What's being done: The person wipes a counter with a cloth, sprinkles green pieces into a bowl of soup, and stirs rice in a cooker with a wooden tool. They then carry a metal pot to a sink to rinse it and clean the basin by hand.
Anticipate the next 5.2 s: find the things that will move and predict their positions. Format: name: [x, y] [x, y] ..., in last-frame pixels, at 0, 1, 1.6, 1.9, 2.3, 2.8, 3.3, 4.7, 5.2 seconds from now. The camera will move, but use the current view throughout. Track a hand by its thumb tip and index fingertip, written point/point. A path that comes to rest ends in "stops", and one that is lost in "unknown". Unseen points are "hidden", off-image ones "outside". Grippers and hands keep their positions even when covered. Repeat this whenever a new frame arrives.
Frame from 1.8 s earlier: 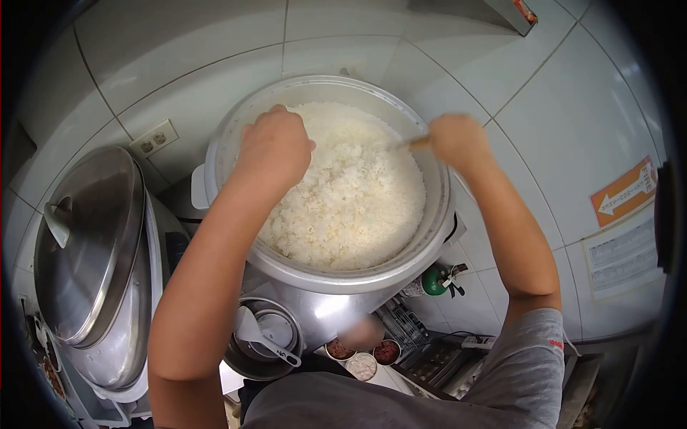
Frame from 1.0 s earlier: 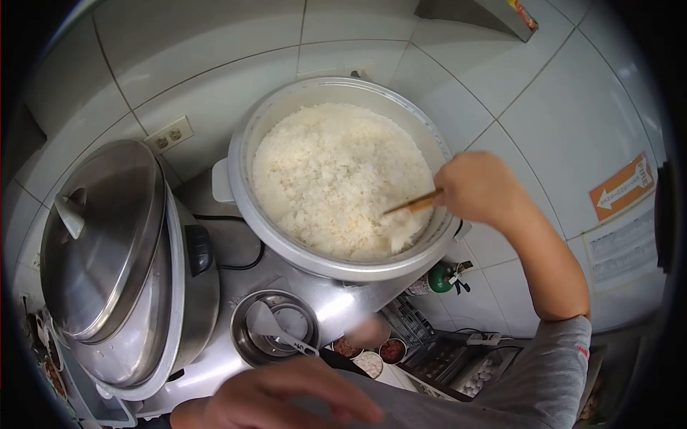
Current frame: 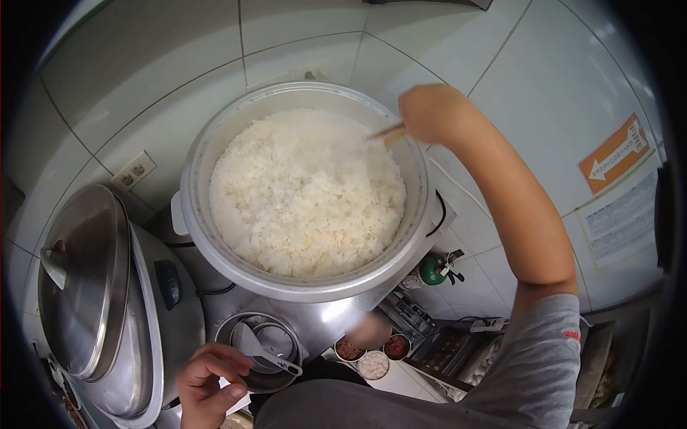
wooden chopsticks with red band: [391, 133] [297, 118] [253, 344] [257, 347] [282, 338] [497, 310] [449, 125] [469, 127] [342, 108]
small steel pot: [261, 351] [261, 351] [261, 351] [261, 351] [261, 347] [441, 318] [411, 170] [438, 159] [338, 149]
white plastic rice paddle: [263, 352] [263, 352] [263, 352] [263, 352] [283, 358] [466, 346] [446, 177] [467, 173] [362, 162]
left hand: [251, 389]/[239, 383] [209, 382]/[205, 372] [229, 416]/[223, 402] outside/[218, 416] [268, 375]/[268, 336] [454, 376]/[509, 321] [440, 208]/[429, 143] [467, 186]/[458, 133] [394, 186]/[355, 118]
right hand: [412, 132]/[416, 131] [304, 99]/[309, 97] [267, 366]/[256, 357] [313, 386]/[302, 366] [286, 394]/[294, 379] [457, 393]/[486, 377] [459, 237]/[467, 195] [489, 199]/[493, 182] [412, 228]/[418, 212]

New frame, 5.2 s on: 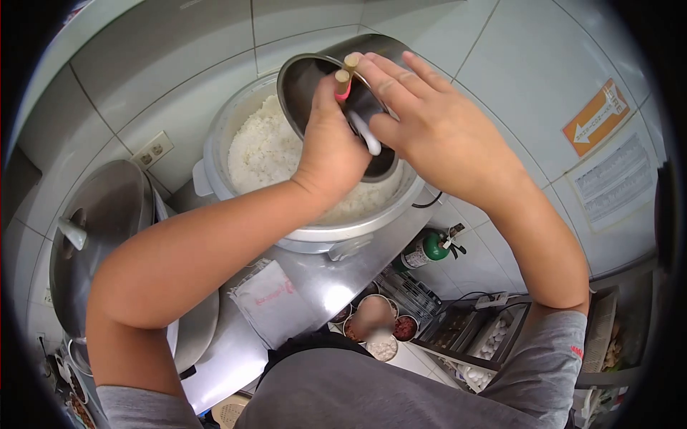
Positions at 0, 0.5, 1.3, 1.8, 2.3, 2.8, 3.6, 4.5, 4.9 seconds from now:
wooden chopsticks with red band: [343, 86] [461, 164] [279, 305] [279, 305] [279, 305] [279, 305] [279, 305] outside outside
small steel pot: [343, 107] [395, 171] [265, 313] [265, 313] [265, 313] [265, 313] [265, 313] outside outside
white plastic rice paddle: [363, 131] [462, 204] [270, 317] [270, 317] [270, 317] [270, 317] [270, 317] outside outside
steel lid with white handle: [94, 231] [94, 231] [108, 247] [131, 219] [303, 140] [323, 142] [283, 185] hidden hidden
left hand: [387, 123]/[355, 76] [423, 252]/[436, 138] [65, 243]/[70, 222] [81, 189]/[91, 170] [303, 90]/[305, 84] [337, 100]/[340, 92] outside outside outside
right hand: [399, 135]/[403, 124] [404, 299]/[457, 258] [360, 280]/[365, 268] [352, 251]/[352, 243] [378, 276]/[377, 264] [376, 288]/[372, 278] [305, 331]/[303, 326] outside outside

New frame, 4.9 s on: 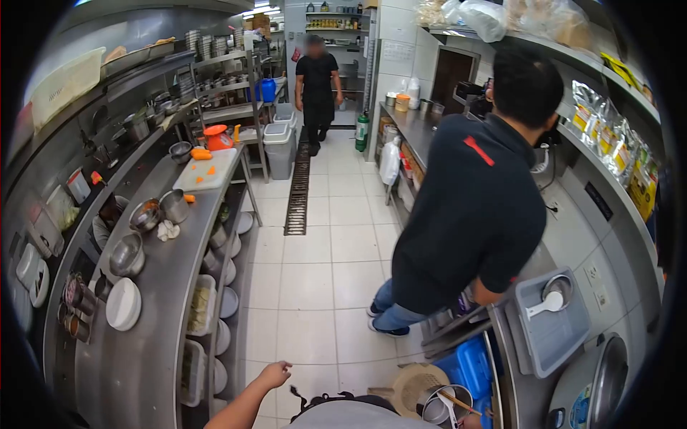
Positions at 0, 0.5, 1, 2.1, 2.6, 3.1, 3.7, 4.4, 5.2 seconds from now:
wooden chopsticks with red band: [459, 403] hidden hidden [397, 123] [363, 91] [345, 79] [347, 73] [344, 69] [353, 68]
small steel pot: [445, 406] hidden hidden [391, 127] [360, 94] [342, 82] [344, 74] [341, 69] [350, 68]
white plastic rice paddle: [448, 405] hidden hidden [395, 125] [361, 93] [344, 81] [345, 74] [343, 69] [350, 69]
left hand: [290, 375]/[289, 367] [260, 262]/[259, 259] [251, 210]/[248, 212] [340, 119]/[339, 121] [325, 102]/[324, 103] [306, 104]/[304, 106] [330, 78]/[329, 79] [336, 68]/[336, 68] [349, 67]/[348, 68]
right hand: [462, 414]/[459, 417] [455, 210]/[449, 211] [482, 116]/[476, 113] [396, 117]/[398, 117] [363, 89]/[363, 90] [346, 78]/[346, 78] [346, 72]/[346, 73] [344, 69]/[344, 70] [359, 73]/[359, 73]

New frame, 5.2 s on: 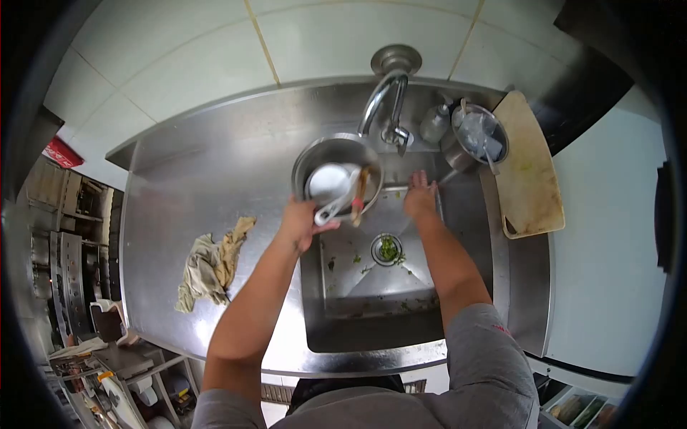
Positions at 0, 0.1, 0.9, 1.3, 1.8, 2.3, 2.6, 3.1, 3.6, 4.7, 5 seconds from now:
wooden chopsticks with red band: [360, 195] [374, 182] [383, 195] [383, 199] [382, 206] [376, 199] [367, 208] [377, 227] [381, 230] [354, 192] [368, 189]
small steel pot: [338, 176] [351, 163] [356, 182] [363, 178] [357, 182] [349, 176] [341, 180] [357, 199] [364, 193] [328, 170] [341, 168]
white plastic rice paddle: [339, 199] [351, 187] [360, 197] [363, 198] [353, 193] [339, 185] [333, 187] [353, 208] [358, 211] [331, 193] [347, 191]
crumpled white and tan cloth: [213, 266] [213, 266] [213, 266] [213, 266] [223, 235] [196, 270] [139, 318] [208, 169] hidden [262, 148] [262, 148]
left hand: [317, 203]/[315, 193] [331, 188]/[330, 182] [343, 205]/[327, 185] [284, 248]/[261, 233] [241, 246]/[215, 237] [182, 288]/[162, 277] [146, 316]/[135, 318] [222, 171]/[206, 162] [330, 232]/[334, 200] [300, 202]/[292, 173] [313, 199]/[305, 169]
right hand: [412, 194]/[409, 173] [414, 202]/[416, 180] [400, 192]/[381, 197] [392, 204]/[384, 206] [383, 209]/[375, 213] [369, 207]/[353, 199] [354, 210]/[344, 202] [368, 231]/[362, 224] [377, 231]/[368, 222] [382, 163]/[371, 172] [399, 149]/[408, 145]

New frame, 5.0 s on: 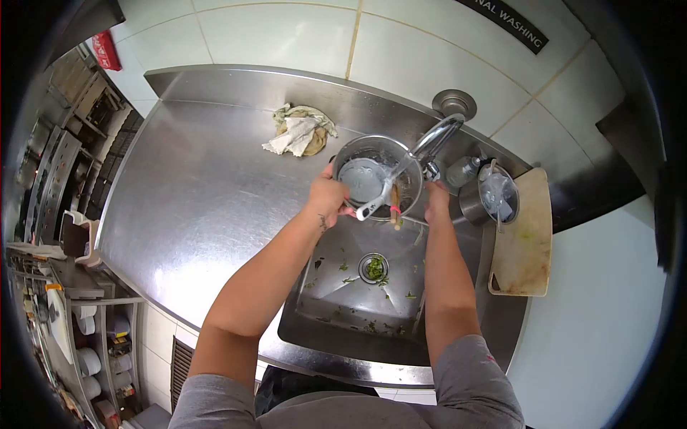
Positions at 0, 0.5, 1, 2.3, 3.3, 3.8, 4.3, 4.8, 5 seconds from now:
wooden chopsticks with red band: [395, 204] [326, 200] [266, 200] stops
small steel pot: [376, 177] [300, 182] [238, 197] stops
white plastic rice paddle: [378, 198] [304, 204] [252, 213] stops
left hand: [348, 194]/[349, 164] [277, 207]/[273, 183] [220, 233]/[218, 225] [318, 282]/[320, 276] [317, 279]/[309, 280] [316, 283]/[308, 283] [316, 282]/[311, 282] stops
right hand: [427, 181]/[435, 181] [392, 166]/[379, 168] [377, 240]/[377, 235] [369, 269]/[368, 266] [384, 333]/[389, 331] [358, 315]/[366, 312] [354, 304]/[357, 304] [330, 301]/[315, 294] [347, 290]/[337, 278]

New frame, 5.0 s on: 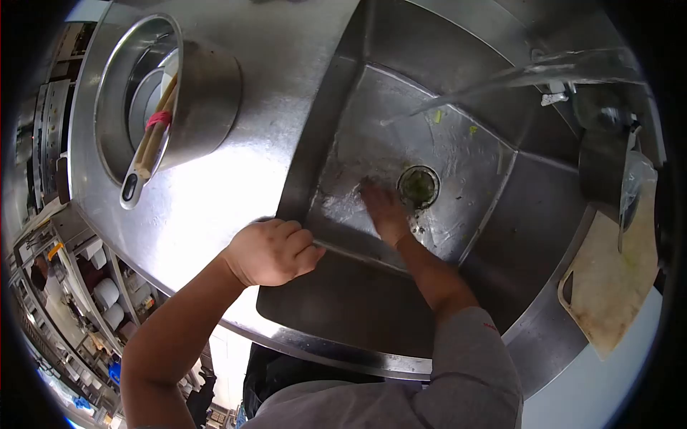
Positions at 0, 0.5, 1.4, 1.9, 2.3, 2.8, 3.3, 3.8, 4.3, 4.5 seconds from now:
green vegetable scraps: [418, 187] [418, 187] [418, 187] [418, 187] [418, 187] [418, 187] [412, 184] [438, 206] [475, 240] [477, 281]
left hand: [313, 250]/[303, 254] [315, 247]/[301, 255] [314, 250]/[302, 253] [314, 249]/[298, 256] [317, 249]/[300, 256] [315, 250]/[298, 257] [315, 248]/[299, 254] [314, 250]/[297, 255] [310, 261]/[304, 254] [279, 311]/[283, 311]
right hand: [375, 217]/[362, 199] [506, 145]/[512, 148] [450, 187]/[458, 174] [433, 182]/[443, 171] [455, 249]/[461, 251] [433, 210]/[445, 213] [407, 189]/[411, 181] [406, 188]/[411, 190] [481, 218]/[479, 230] [487, 229]/[482, 251]

